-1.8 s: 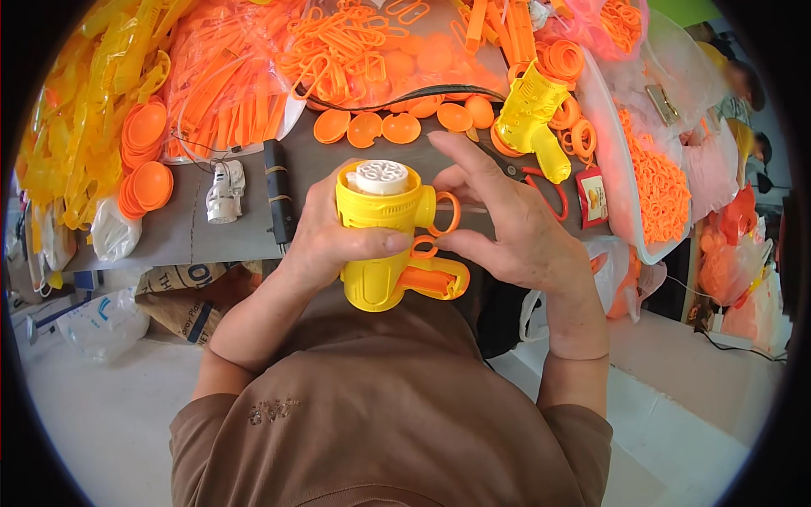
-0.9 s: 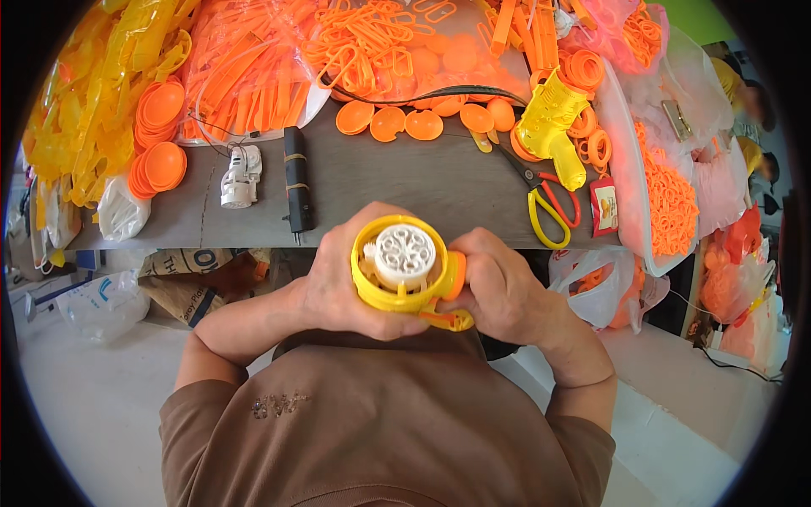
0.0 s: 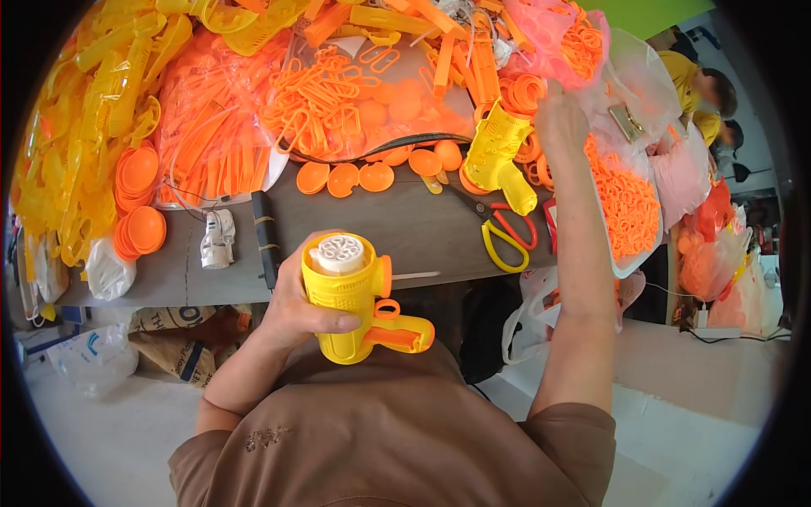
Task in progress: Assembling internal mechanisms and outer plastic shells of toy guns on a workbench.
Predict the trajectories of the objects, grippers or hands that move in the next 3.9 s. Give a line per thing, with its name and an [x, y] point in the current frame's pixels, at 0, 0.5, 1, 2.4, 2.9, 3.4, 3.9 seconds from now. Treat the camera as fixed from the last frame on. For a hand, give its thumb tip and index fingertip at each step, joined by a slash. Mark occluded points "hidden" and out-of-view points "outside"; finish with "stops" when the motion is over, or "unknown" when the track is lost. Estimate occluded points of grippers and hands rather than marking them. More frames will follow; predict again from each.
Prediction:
yellow toy bubble gun: [348, 302] [370, 296] [372, 309] [351, 350] [355, 338] [357, 338] [373, 329]
small orange collar ring: [384, 276] [414, 275] [426, 305] [399, 353] [399, 336] [400, 320] hidden
orange nozzle ring: [528, 90] [528, 73] [379, 274] [368, 320] [365, 301] [368, 298] [389, 292]
left hand: [353, 320]/[354, 244] [384, 320]/[382, 236] [404, 335]/[401, 222] [376, 374]/[392, 300] [377, 349]/[362, 238] [377, 349]/[371, 275] [397, 338]/[378, 227]
right hand: [544, 99]/[553, 94] [547, 81]/[550, 82] [396, 276]/[389, 248] [399, 356]/[347, 308] [390, 335]/[355, 277] [378, 334]/[385, 295] [383, 328]/[372, 261]

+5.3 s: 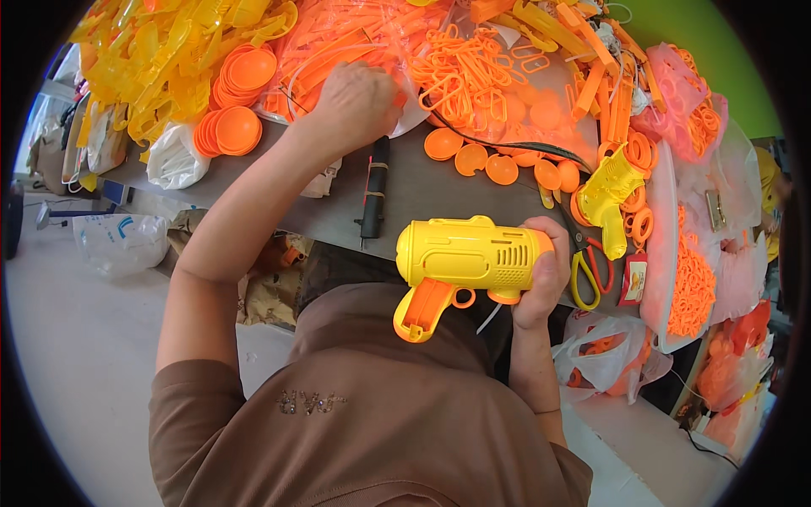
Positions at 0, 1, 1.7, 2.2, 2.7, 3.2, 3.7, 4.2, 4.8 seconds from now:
yellow toy bubble gun: [466, 260] [477, 254] [478, 257] [492, 237] [492, 230] [509, 239] [505, 243] stops
small orange collar ring: [504, 299] [514, 294] [510, 291] [527, 279] [522, 271] [534, 277] stops
orange nozzle ring: [541, 253] [550, 248] [542, 243] [570, 238] [562, 237] hidden hidden hidden hidden
orange top rail strip: hidden [473, 206] [476, 218] [490, 198] [505, 194] [525, 199] [520, 204] stops
left hand: [396, 99]/[379, 101] [468, 210]/[484, 191] [464, 284]/[478, 203] [457, 275]/[460, 140] [356, 96]/[360, 88] [292, 58]/[286, 45] [243, 135]/[236, 109] [235, 113]/[228, 98] [247, 152]/[244, 139]
right hand: [551, 257]/[534, 222] [544, 260]/[538, 213] [541, 249]/[530, 211] [577, 235]/[561, 206] [575, 234]/[554, 211] [593, 241]/[562, 213] [589, 241]/[559, 212] [586, 240]/[558, 212] [581, 238]/[554, 211]

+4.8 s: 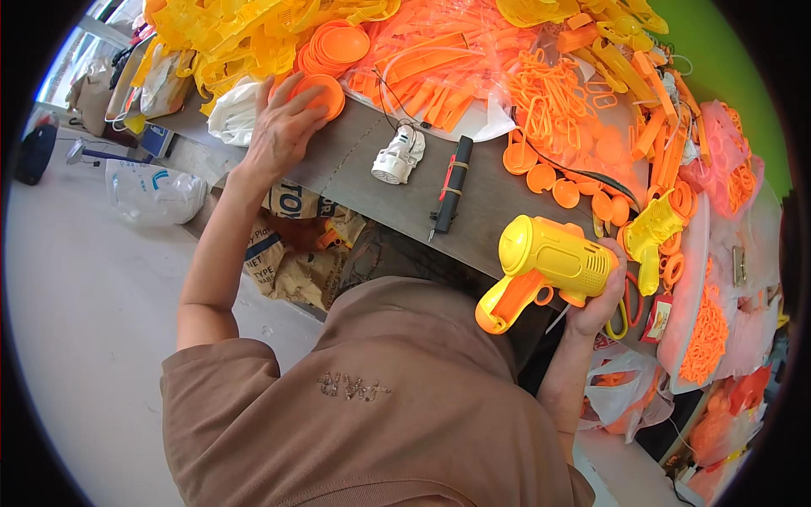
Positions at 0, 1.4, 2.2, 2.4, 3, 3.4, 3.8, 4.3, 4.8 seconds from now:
yellow toy bubble gun: [551, 260] [561, 255] [492, 362] [486, 390] [556, 265] [552, 255] [552, 241] stops
small orange collar ring: [573, 299] [572, 310] hidden hidden [573, 306] [563, 292] [567, 277] [571, 269] [565, 275]
orange nozzle ring: hidden [630, 287] [555, 403] [565, 381] [588, 315] [598, 275] [600, 259] [604, 249] hidden
orange top rail strip: [569, 228] [591, 224] [502, 346] [496, 383] [569, 230] [557, 220] [556, 205] stops
orange dome cap: [318, 98] [527, 192] [444, 338] [439, 368] [519, 245] [517, 230] [516, 216] [511, 215] [509, 215]
orange oval trim loop: hidden hidden hidden hidden hidden hidden hidden [603, 145] [545, 230]
left hand: [320, 125]/[320, 111] [507, 196]/[527, 169] [515, 278]/[534, 320] [518, 341]/[539, 332] [544, 219]/[544, 208] [519, 252]/[538, 204] [522, 240]/[535, 189] [529, 242]/[533, 186] unknown
right hand: [624, 270]/[603, 241] [640, 301]/[630, 258] [525, 408]/[559, 366] [512, 443]/[539, 414] [627, 268]/[606, 258] [619, 266]/[620, 258] [634, 203]/[636, 193] [609, 163]/[614, 162] [564, 230]/[567, 232]

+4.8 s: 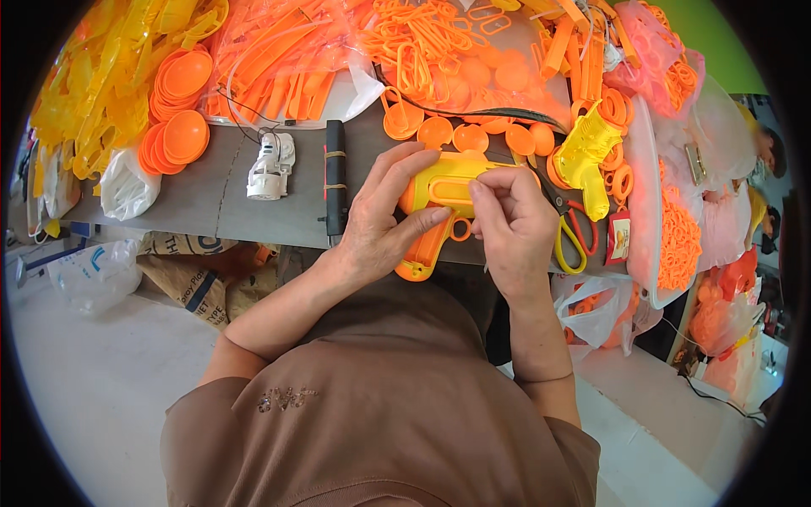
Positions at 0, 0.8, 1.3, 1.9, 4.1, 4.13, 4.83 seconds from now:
yellow toy bubble gun: [461, 198] [454, 208] hidden hidden [454, 201] [454, 201] [441, 212]
small orange collar ring: [493, 233] [486, 246] hidden hidden [484, 251] stops
orange top rail strip: [457, 159] [457, 169] hidden hidden [452, 176] [452, 176] [445, 174]
orange oval trim loop: [454, 191] [445, 205] hidden hidden hidden hidden [439, 208]
BUBBLE label plate: hidden hidden hidden [524, 164] [481, 226] [486, 228] [497, 212]
right hand: [477, 185]/[481, 186] [525, 211]/[531, 196] [535, 191]/[545, 178] [524, 179]/[538, 162] [492, 239]/[501, 213] [488, 240]/[500, 212] [502, 221]/[515, 191]

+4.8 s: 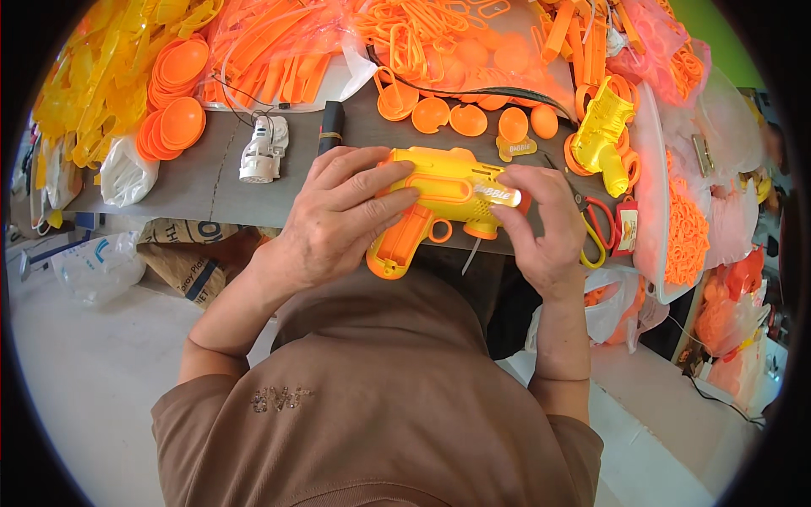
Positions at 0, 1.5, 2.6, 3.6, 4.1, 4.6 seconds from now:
yellow toy bubble gun: [437, 193] [437, 195] [436, 182] [428, 170] [441, 180] [447, 181]
small orange collar ring: [480, 232] hidden hidden hidden [396, 213] [388, 218]
orange nozzle ring: [521, 196] hidden hidden [354, 160] stops
orange top rail strip: [441, 153] [442, 153] hidden [442, 132] [443, 133] [441, 140]
BUBBLE label plate: [495, 194] [442, 192] hidden hidden hidden hidden
orange oval trim loop: hidden hidden hidden [447, 239] [451, 173] [448, 181]
left hand: [392, 217]/[411, 190] [403, 222]/[434, 180] [404, 196]/[411, 146] [416, 231]/[440, 211] [404, 205]/[425, 153] [387, 209]/[429, 162]
right hand: [502, 204]/[514, 171] [456, 227]/[466, 186] [407, 85]/[423, 62] [465, 261]/[470, 235] [481, 194]/[468, 162] [528, 161]/[538, 136]

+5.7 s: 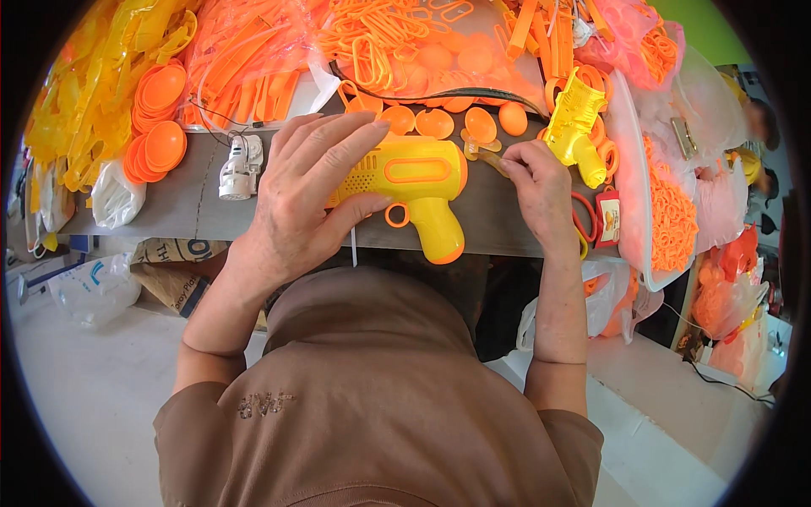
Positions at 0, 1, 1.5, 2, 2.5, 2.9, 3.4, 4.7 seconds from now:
yellow toy bubble gun: [405, 177] [386, 170] [406, 177] [402, 176] [404, 178] [404, 179] [402, 180] [244, 287]
orange nozzle ring: [314, 173] [314, 173] hidden hidden hidden hidden hidden [244, 300]
BUBBLE label plate: [495, 162] [439, 235] [454, 170] [422, 172] [420, 174] [419, 176] [416, 173] hidden
left hand: [376, 200]/[380, 124] [422, 240]/[420, 203] [364, 211]/[388, 176] [364, 211]/[394, 175] [356, 207]/[398, 178] [353, 208]/[398, 179] [369, 203]/[391, 136] [229, 282]/[230, 282]
right hand: [509, 161]/[513, 161] [444, 254]/[457, 237] [471, 178]/[474, 150] [437, 186]/[450, 133] [442, 182]/[442, 151] [447, 180]/[437, 167] [449, 171]/[454, 125] [329, 320]/[313, 285]

